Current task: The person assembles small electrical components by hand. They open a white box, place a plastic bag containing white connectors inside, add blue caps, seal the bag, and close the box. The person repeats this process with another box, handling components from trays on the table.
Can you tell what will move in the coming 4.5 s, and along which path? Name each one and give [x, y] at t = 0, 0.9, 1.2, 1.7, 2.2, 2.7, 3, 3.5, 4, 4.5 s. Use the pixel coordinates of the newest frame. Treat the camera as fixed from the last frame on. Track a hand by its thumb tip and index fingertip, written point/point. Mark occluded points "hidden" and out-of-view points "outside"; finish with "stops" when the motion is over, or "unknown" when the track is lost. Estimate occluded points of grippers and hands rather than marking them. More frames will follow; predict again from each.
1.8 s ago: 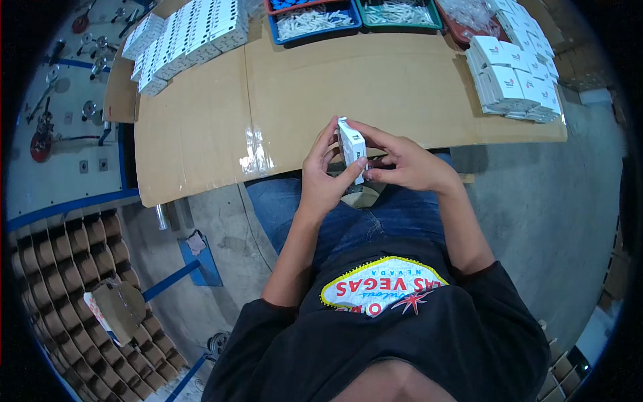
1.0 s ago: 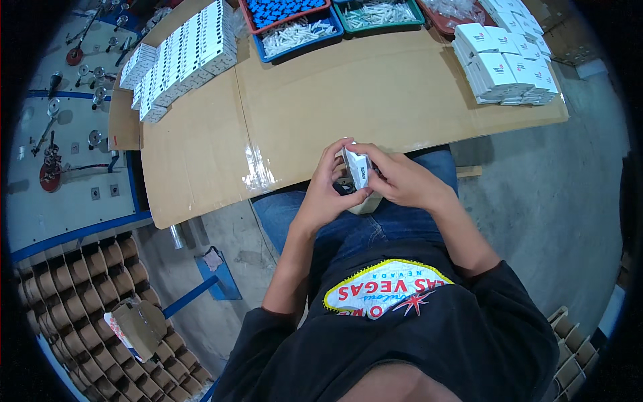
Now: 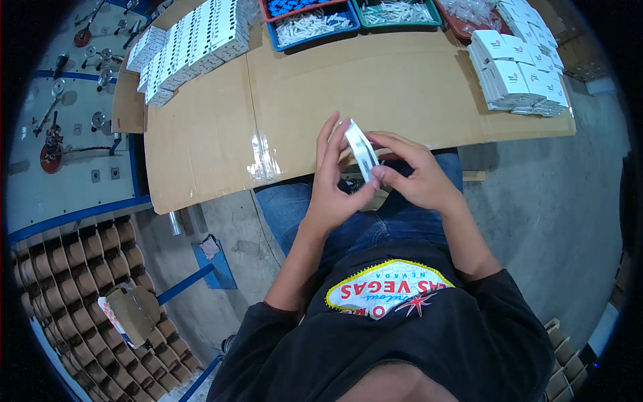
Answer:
white plastic box base: [361, 152] [352, 151] [351, 150] [353, 147] [338, 152] [342, 152] [343, 147] [345, 145] [354, 153] [321, 128]
white square box lid: [369, 151] [365, 148] [362, 145] [363, 142] [347, 147] [350, 150] [351, 145] [353, 146] [380, 131] [386, 126]
left hand: [372, 175]/[352, 128] [335, 139]/[367, 139] [342, 142]/[367, 141] [346, 142]/[372, 140] [316, 140]/[347, 135] [335, 141]/[356, 142] [344, 143]/[361, 145] [349, 144]/[363, 143] [339, 144]/[361, 138] [345, 135]/[301, 116]
right hand: [375, 180]/[365, 136] [361, 174]/[365, 130] [367, 161]/[361, 131] [380, 155]/[364, 128] [369, 170]/[356, 136] [363, 170]/[356, 145] [362, 166]/[356, 136] [364, 169]/[354, 138] [398, 132]/[388, 113] [383, 108]/[382, 98]

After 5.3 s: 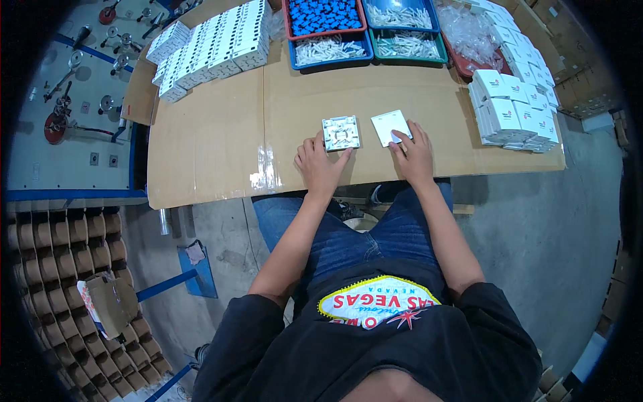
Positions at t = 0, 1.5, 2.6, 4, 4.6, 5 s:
small clear plastic bag: hidden hidden hidden [388, 154] [377, 140] [384, 138]
left hand: [349, 152]/[322, 134] [345, 160]/[309, 138] [346, 176]/[310, 150] [370, 142]/[377, 142] [357, 145]/[364, 144] [361, 148]/[363, 147]
right hand: [393, 145]/[395, 132] [466, 54]/[464, 48] [498, 16]/[500, 17] [408, 163]/[402, 160] [401, 147]/[395, 149] [406, 139]/[409, 130]

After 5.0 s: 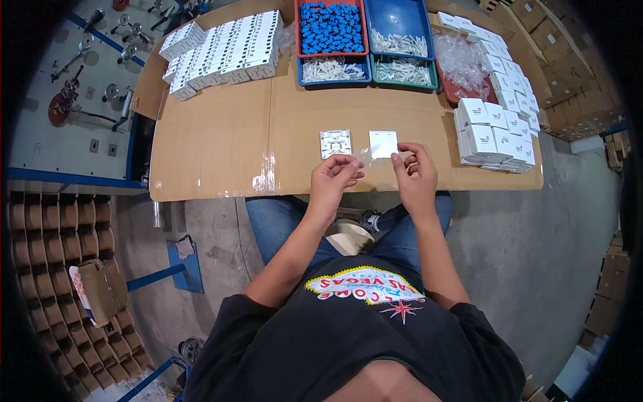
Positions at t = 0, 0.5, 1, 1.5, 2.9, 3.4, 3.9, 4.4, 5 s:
small clear plastic bag: [374, 156] [363, 162] [365, 164] [363, 163] [346, 165] [351, 160] [359, 172] [346, 165] [343, 160]
left hand: [354, 162]/[355, 161] [357, 161]/[362, 160] [363, 164]/[365, 162] [357, 160]/[361, 159] [339, 156]/[346, 158] [341, 155]/[342, 147] [361, 181]/[361, 162] [332, 150]/[352, 149] [325, 150]/[345, 145]
right hand: [392, 157]/[395, 151] [366, 168]/[368, 159] [372, 162]/[370, 158] [372, 164]/[374, 157] [365, 168]/[354, 168] [369, 166]/[361, 168] [366, 168]/[364, 172] [360, 172]/[353, 176] [353, 176]/[347, 179]

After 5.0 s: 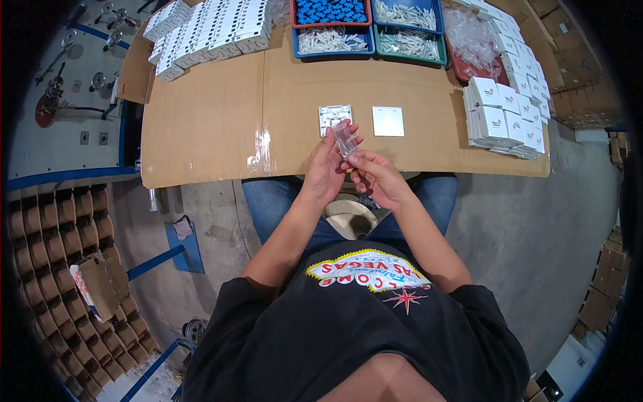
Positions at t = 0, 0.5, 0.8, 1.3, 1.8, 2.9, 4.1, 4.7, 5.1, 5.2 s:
small clear plastic bag: [345, 140] [315, 136] [309, 138] [310, 141] [313, 142] [318, 141] [323, 133] stops
small white connector: hidden hidden hidden hidden [428, 45] [381, 61] [320, 112] hidden hidden hidden
left hand: [324, 129]/[346, 123] [299, 124]/[320, 121] [293, 126]/[309, 127] [298, 127]/[316, 132] [300, 129]/[319, 133] [306, 124]/[327, 126] [310, 123]/[329, 125] stops
right hand: [355, 157]/[349, 161] [370, 140]/[364, 143] [408, 85]/[407, 82] [403, 51]/[413, 46] [420, 45]/[427, 41] [382, 63]/[383, 61] [324, 105]/[323, 104] [334, 48]/[332, 44] [341, 34]/[344, 30] [339, 37]/[342, 34]

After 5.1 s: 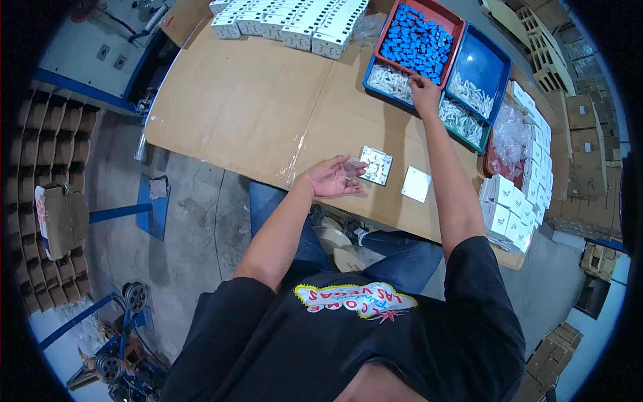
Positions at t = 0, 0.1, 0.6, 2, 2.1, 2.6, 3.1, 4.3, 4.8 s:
small white connector: [411, 79] [411, 82] [359, 157] hidden hidden hidden hidden hidden hidden
small white connector: hidden hidden hidden hidden hidden [453, 118] [362, 153] hidden hidden
right hand: [407, 81]/[410, 78] [405, 84]/[408, 83] [360, 159]/[360, 155] [462, 99]/[465, 98] [462, 99]/[464, 99] [449, 118]/[450, 117] [363, 157]/[364, 153] [451, 122]/[451, 120] [449, 120]/[449, 119]

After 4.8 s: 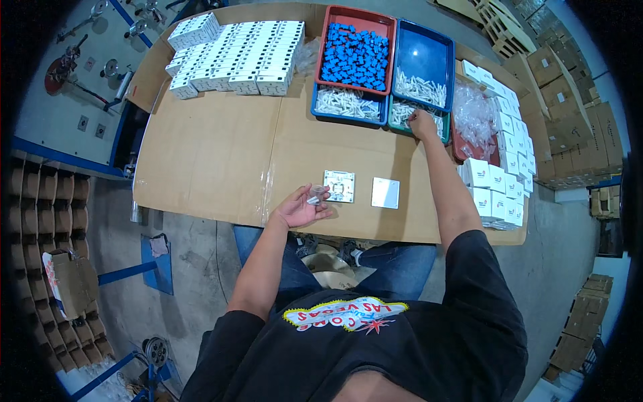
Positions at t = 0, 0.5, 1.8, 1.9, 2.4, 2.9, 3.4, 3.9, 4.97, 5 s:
small clear plastic bag: [316, 194] [322, 192] [322, 192] [321, 193] [322, 194] [324, 194] [323, 192] [328, 193] [343, 212] [345, 209]
small white connector: hidden hidden hidden hidden hidden hidden [357, 115] [360, 188] hidden hidden
left hand: [307, 183]/[327, 188] [311, 181]/[331, 186] [312, 181]/[333, 187] [312, 182]/[333, 187] [313, 182]/[333, 187] [313, 182]/[333, 187] [315, 180]/[334, 185] [317, 187]/[336, 184] [347, 206]/[352, 205] [346, 207]/[350, 204]
right hand: [410, 120]/[411, 118] [415, 117]/[416, 116] [351, 111]/[351, 109] [348, 107]/[345, 104] [346, 107]/[345, 104] [345, 106]/[345, 103] [355, 116]/[356, 114] [367, 191]/[367, 188] [361, 213]/[362, 207] [362, 214]/[362, 207]

